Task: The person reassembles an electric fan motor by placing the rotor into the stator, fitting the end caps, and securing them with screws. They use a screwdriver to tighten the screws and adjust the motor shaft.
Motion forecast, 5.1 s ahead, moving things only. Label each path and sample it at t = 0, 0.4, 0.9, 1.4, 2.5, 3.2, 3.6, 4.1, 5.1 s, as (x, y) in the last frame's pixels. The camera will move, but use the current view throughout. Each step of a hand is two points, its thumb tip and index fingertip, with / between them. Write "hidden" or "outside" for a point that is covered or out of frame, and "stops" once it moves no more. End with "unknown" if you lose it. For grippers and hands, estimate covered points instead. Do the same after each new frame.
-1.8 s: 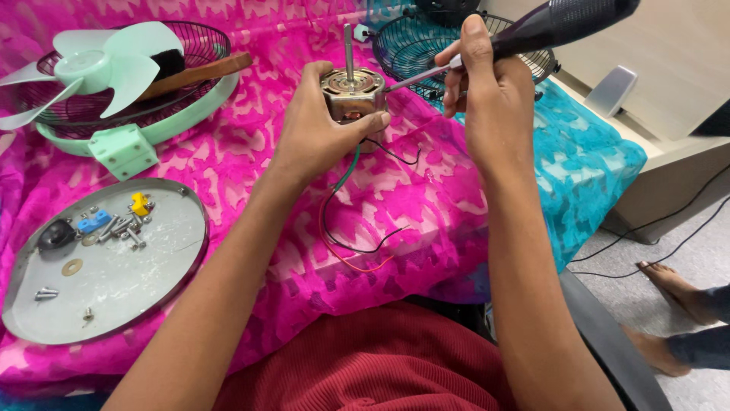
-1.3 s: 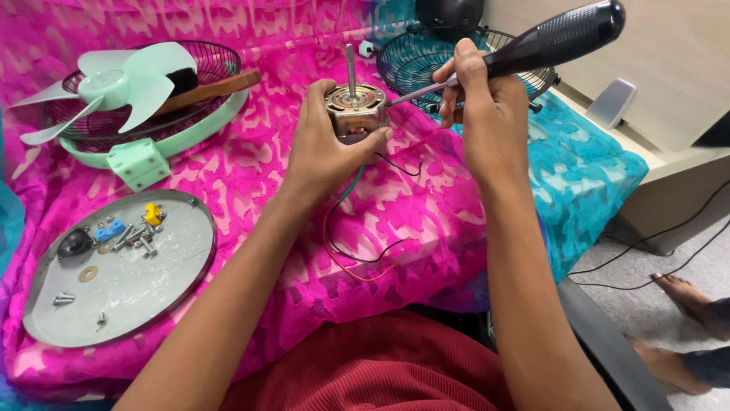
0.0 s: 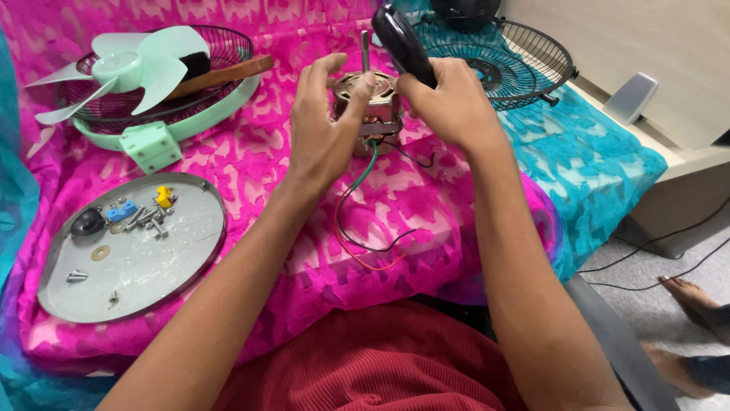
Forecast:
metal fan motor with wires: (367, 106) (368, 109) (336, 120) (336, 120) (336, 120) (368, 108) (360, 113) (364, 109) (370, 104)
black-handled screwdriver: (408, 51) (405, 62) (373, 60) (262, 145) (253, 158) stops
left hand: (366, 80)/(340, 57) (348, 90)/(355, 77) (161, 142)/(161, 126) (132, 245)/(126, 217) (174, 147)/(164, 135) (368, 116)/(362, 88) (363, 139)/(362, 98) (368, 141)/(364, 95) (382, 142)/(341, 76)
right hand: (398, 80)/(408, 93) (381, 121)/(400, 105) (342, 80)/(362, 55) (256, 153)/(251, 139) (184, 172)/(173, 131) (402, 87)/(397, 73) (394, 101)/(386, 85) (396, 102)/(402, 97) (404, 110)/(405, 110)

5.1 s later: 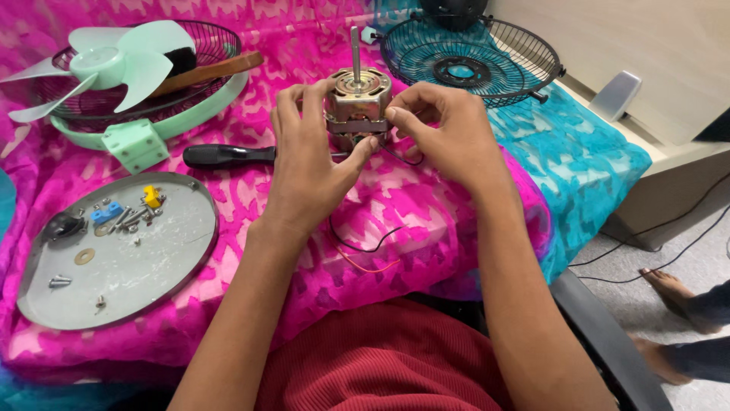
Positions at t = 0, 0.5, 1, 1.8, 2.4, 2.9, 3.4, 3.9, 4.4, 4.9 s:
left hand: (371, 144)/(329, 79) (288, 132)/(279, 107) (108, 199)/(110, 176) (137, 182)/(144, 162) (222, 83)/(230, 66) (308, 89)/(300, 70) (371, 168)/(389, 110) (368, 169)/(389, 110) (374, 166)/(394, 107) (375, 166)/(395, 108)
right hand: (392, 113)/(394, 113) (269, 128)/(272, 116) (170, 214)/(148, 198) (173, 208)/(174, 199) (170, 204)/(171, 188) (279, 174)/(282, 162) (412, 134)/(408, 127) (406, 133)/(406, 126) (411, 127)/(412, 121) (409, 127)/(411, 121)

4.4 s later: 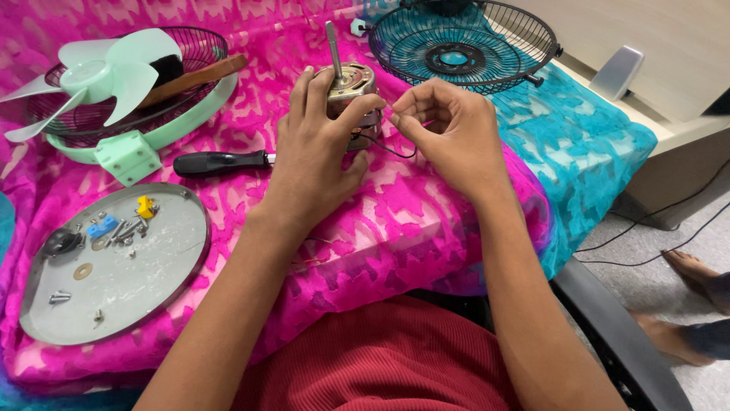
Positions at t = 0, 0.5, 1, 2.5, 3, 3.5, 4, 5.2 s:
metal fan motor with wires: (351, 94) (353, 94) (353, 94) (356, 89) (355, 89) (354, 90) (322, 84) (303, 84)
left hand: (364, 160)/(378, 99) (364, 160)/(379, 99) (367, 161)/(379, 99) (369, 130)/(379, 90) (369, 123)/(378, 88) (362, 125)/(373, 89) (333, 91)/(326, 66) (329, 102)/(284, 55)
right hand: (397, 117)/(398, 111) (395, 117)/(397, 112) (397, 119)/(398, 112) (397, 122)/(396, 116) (400, 123)/(398, 117) (396, 121)/(397, 115) (351, 99)/(350, 89) (313, 69)/(309, 57)

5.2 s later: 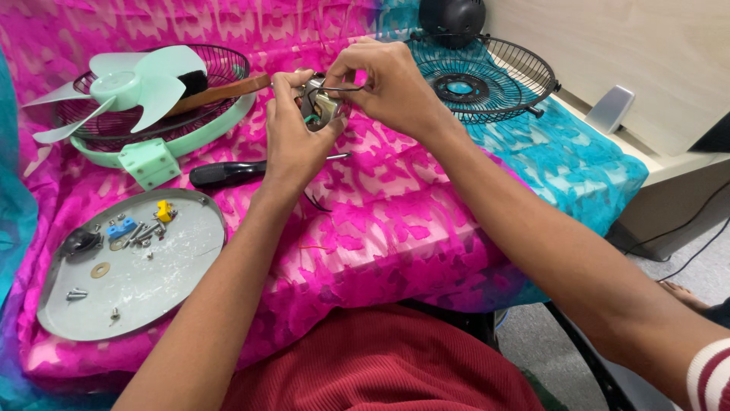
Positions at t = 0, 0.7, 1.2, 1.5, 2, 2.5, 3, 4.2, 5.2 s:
left hand: (343, 120)/(305, 76) (339, 120)/(306, 72) (338, 120)/(303, 76) (334, 121)/(304, 74) (334, 124)/(305, 76) (332, 123)/(304, 73) (329, 124)/(306, 73) (330, 117)/(309, 74) (335, 124)/(309, 74)

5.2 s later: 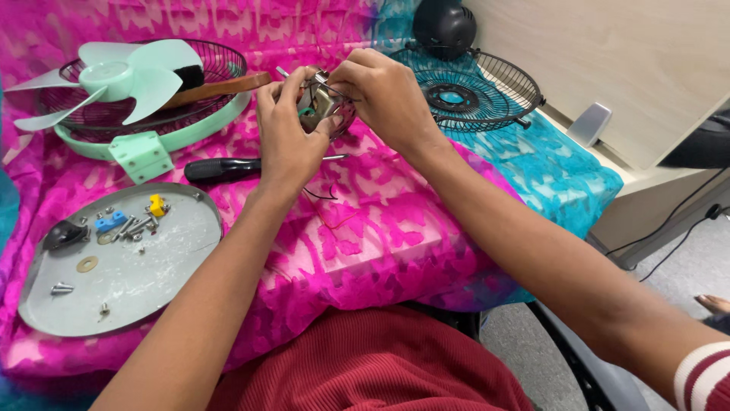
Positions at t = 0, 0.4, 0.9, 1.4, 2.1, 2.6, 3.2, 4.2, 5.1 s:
right hand: (335, 87)/(334, 75) (337, 86)/(335, 73) (331, 94)/(333, 84) (332, 101)/(340, 85) (332, 109)/(335, 73) (333, 112)/(335, 83) (338, 115)/(339, 60) (337, 121)/(335, 71) (344, 118)/(340, 75)

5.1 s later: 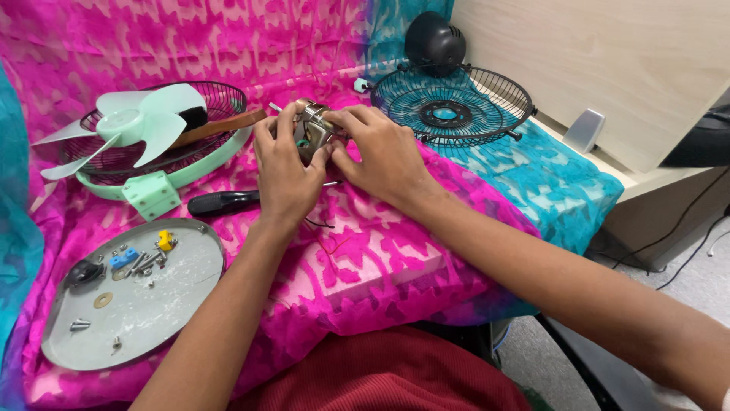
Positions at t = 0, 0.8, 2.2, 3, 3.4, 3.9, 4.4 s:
right hand: (332, 150)/(324, 111) (342, 155)/(329, 112) (350, 149)/(339, 105) (341, 148)/(325, 92) (345, 151)/(327, 113) (338, 145)/(322, 113) (328, 148)/(320, 113)

